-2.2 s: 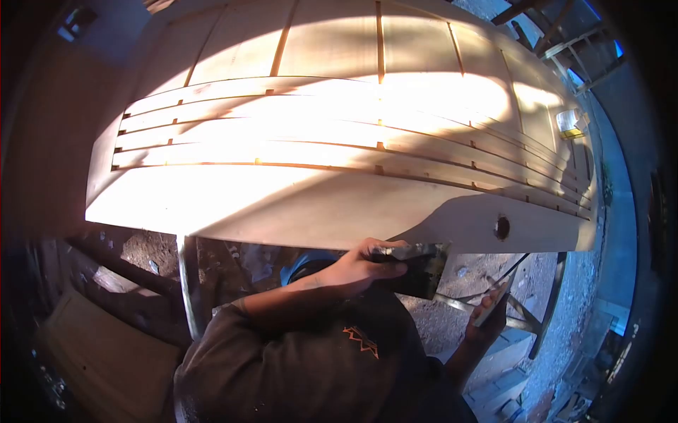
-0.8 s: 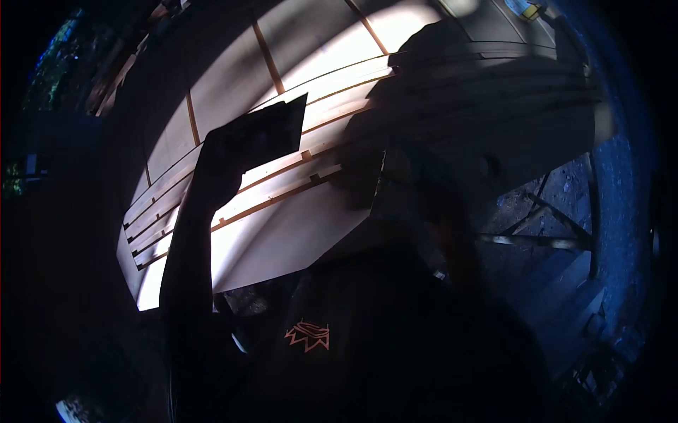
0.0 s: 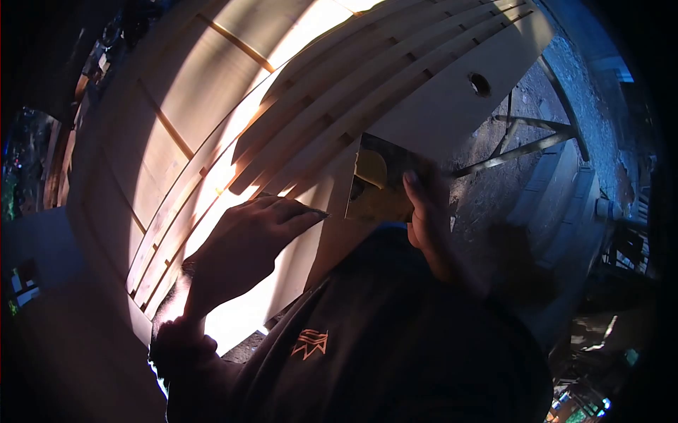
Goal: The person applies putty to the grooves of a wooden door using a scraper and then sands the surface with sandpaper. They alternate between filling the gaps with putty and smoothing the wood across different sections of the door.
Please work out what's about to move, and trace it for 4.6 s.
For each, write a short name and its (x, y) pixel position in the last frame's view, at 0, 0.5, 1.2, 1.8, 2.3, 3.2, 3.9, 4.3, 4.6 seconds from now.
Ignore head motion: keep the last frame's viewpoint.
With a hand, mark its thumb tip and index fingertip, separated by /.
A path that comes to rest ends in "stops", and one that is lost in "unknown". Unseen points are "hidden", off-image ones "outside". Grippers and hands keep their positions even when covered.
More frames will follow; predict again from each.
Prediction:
metal scraper with black grip: (293, 207) (266, 220) (158, 346) (158, 336) (157, 334) (159, 343) (156, 335) (155, 344) (157, 340)
wide metal blade with yellow putty: (386, 181) (353, 159) (272, 208) (249, 229) (241, 237) (239, 241) (231, 246) (231, 244) (228, 240)
left hand: (279, 228)/(316, 214) (256, 243)/(262, 212) (167, 347)/(155, 337) (164, 338)/(154, 332) (164, 338)/(154, 329) (164, 353)/(154, 340) (158, 333)/(158, 329) (158, 350)/(152, 338) (162, 346)/(153, 338)
right hand: (411, 170)/(406, 155) (372, 143)/(364, 132) (283, 202)/(267, 177) (247, 216)/(241, 192) (242, 227)/(232, 213) (247, 230)/(235, 215) (233, 230)/(231, 227) (234, 231)/(229, 226) (239, 227)/(233, 220)

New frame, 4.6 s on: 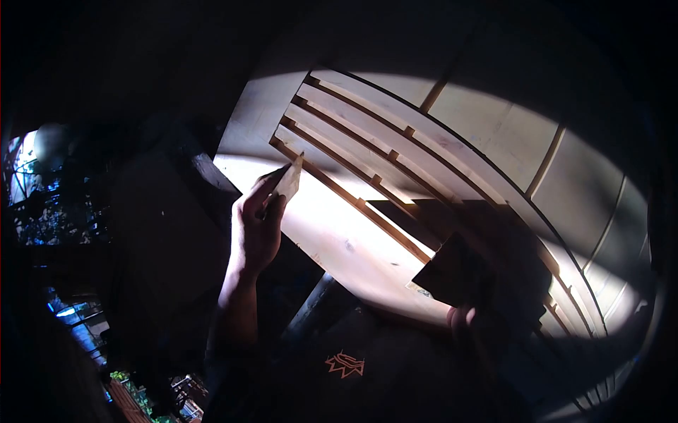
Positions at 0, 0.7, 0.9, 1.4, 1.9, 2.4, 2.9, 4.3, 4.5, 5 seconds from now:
metal scraper with black grip: (286, 184) (381, 293) (356, 280) (282, 328) (336, 381) (360, 401) (373, 410) (241, 382) (229, 363) (177, 307)
wide metal blade with yellow putty: (453, 273) (457, 297) (463, 303) (420, 305) (443, 362) (424, 397) hidden (223, 361) (207, 343) (165, 286)
left hand: (283, 198)/(285, 173) (364, 315)/(400, 319) (345, 301)/(375, 303) (296, 336)/(284, 333) (365, 394)/(354, 385) (387, 408)/(382, 398) (377, 410)/(371, 402) (238, 381)/(236, 377) (222, 357)/(225, 354) (169, 298)/(175, 296)
right hand: (469, 292)/(477, 285) (482, 306)/(486, 288) (487, 315)/(483, 293) (404, 296)/(399, 277) (443, 361)/(436, 344) (433, 391)/(427, 383) (401, 395)/(398, 384) (225, 361)/(224, 357) (210, 347)/(210, 340) (157, 296)/(157, 286)

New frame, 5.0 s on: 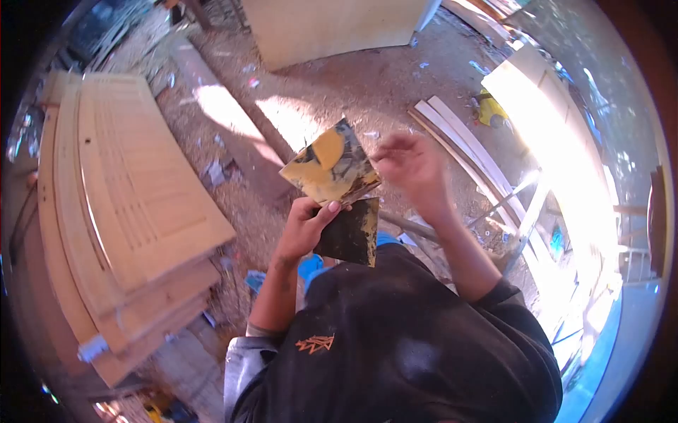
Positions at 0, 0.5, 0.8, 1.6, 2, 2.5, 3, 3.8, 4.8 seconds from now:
metal scraper with black grip: (350, 232) (313, 188) (339, 118) (458, 70) (511, 94) (558, 140) (559, 142) (554, 163) (554, 164)
wide metal blade with yellow putty: (332, 167) (308, 134) (343, 75) (474, 53) (535, 86) (578, 151) (568, 168) (541, 213) (541, 210)
left hand: (337, 202)/(344, 203) (306, 161)/(311, 163) (337, 90)/(339, 96) (466, 55)/(465, 63) (523, 81)/(521, 86) (569, 141)/(564, 144) (564, 152)/(560, 158) (556, 152)/(555, 169) (558, 158)/(552, 171)
right hand: (386, 166)/(394, 139) (602, 244)/(634, 227) (597, 182)/(616, 178) (615, 235)/(625, 252) (602, 251)/(609, 268) (589, 212)/(590, 223) (568, 171)/(563, 170) (540, 216)/(537, 219) (539, 210)/(536, 216)

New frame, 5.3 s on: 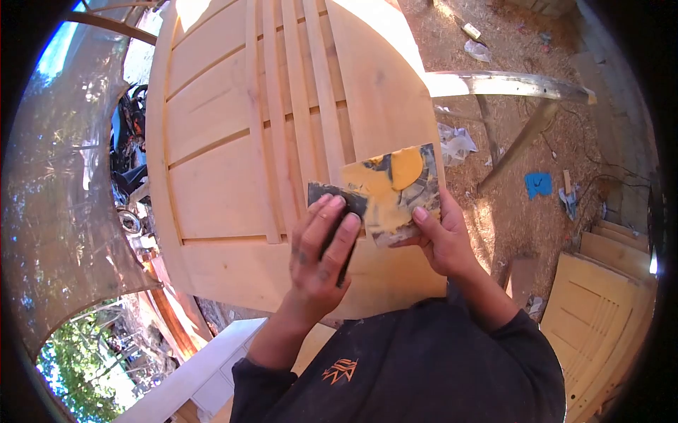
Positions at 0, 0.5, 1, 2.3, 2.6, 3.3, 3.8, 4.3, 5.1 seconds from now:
metal scraper with black grip: (338, 220) (305, 232) (314, 237) (328, 270) (315, 254) (319, 273) (317, 250) (307, 248) (258, 15)
wide metal blade with yellow putty: (393, 194) (391, 214) (404, 233) (402, 247) (403, 246) (398, 255) (395, 255) (391, 254) (419, 160)
left hand: (337, 237)/(351, 214) (302, 258)/(327, 226) (304, 252)/(331, 233) (308, 289)/(344, 271) (314, 276)/(331, 261) (301, 291)/(340, 275) (316, 273)/(331, 261) (307, 290)/(337, 271) (243, 29)/(263, 8)
right hand: (417, 208)/(411, 179) (412, 235)/(415, 211) (435, 223)/(416, 214) (421, 225)/(409, 232) (423, 220)/(408, 224) (413, 241)/(404, 242) (418, 225)/(402, 230) (406, 241)/(399, 243) (439, 147)/(432, 144)

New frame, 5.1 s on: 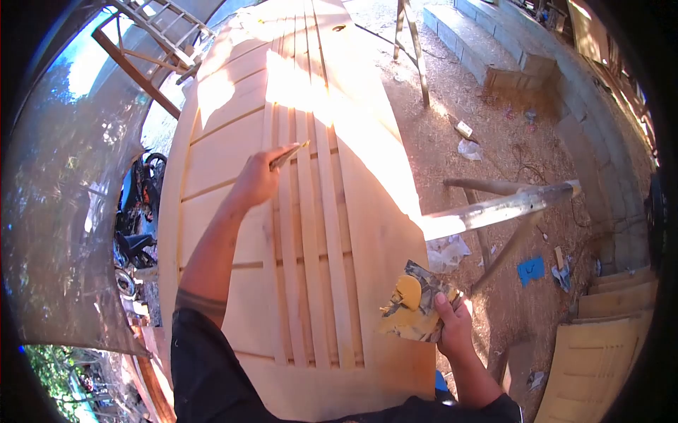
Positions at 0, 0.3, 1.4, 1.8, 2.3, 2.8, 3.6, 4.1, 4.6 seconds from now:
metal scraper with black grip: (287, 157) (295, 91) (304, 88) (304, 92) (299, 93) (312, 143) (313, 137) (311, 109) (309, 111)
wide metal blade with yellow putty: (420, 305) (400, 250) stops
left hand: (273, 169)/(292, 148) (294, 103)/(302, 95) (294, 95)/(297, 93) (300, 98)/(309, 98) (300, 112)/(313, 105) (297, 143)/(315, 131) (296, 140)/(318, 134) (301, 125)/(319, 115) (298, 116)/(318, 111)
right hand: (436, 294)/(431, 289) (421, 242)/(416, 239) (411, 241)/(411, 241) (413, 241)/(411, 238) (409, 240)/(409, 243) (413, 241)/(411, 239) (411, 242)/(409, 236) stops

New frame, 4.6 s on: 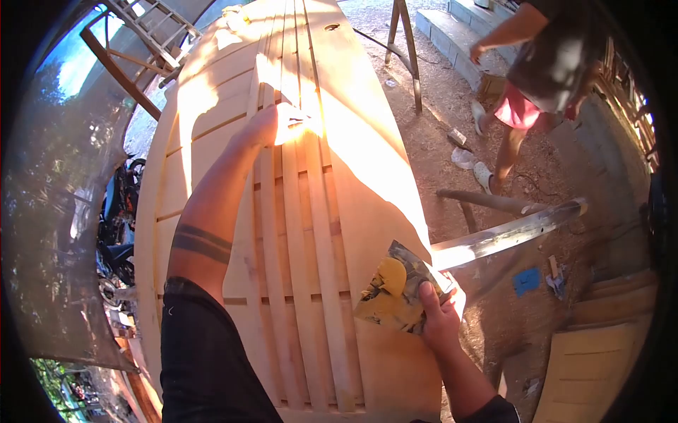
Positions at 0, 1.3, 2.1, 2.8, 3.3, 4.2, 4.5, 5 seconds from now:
metal scraper with black grip: (298, 121) (342, 306) (304, 253) (299, 280) (303, 257) (309, 281) (308, 218) (319, 349)
left hand: (284, 127)/(309, 121) (332, 319)/(364, 312) (284, 261)/(315, 239) (284, 286)/(313, 268) (274, 249)/(311, 236) (295, 287)/(324, 263) (281, 235)/(314, 217) (302, 351)/(333, 331)
right hand: (424, 283)/(417, 273) (420, 283)/(424, 267) (423, 280)/(429, 265) (425, 282)/(426, 268) (422, 280)/(421, 269) (423, 283)/(420, 269) (425, 281)/(422, 267) (427, 282)/(414, 274)

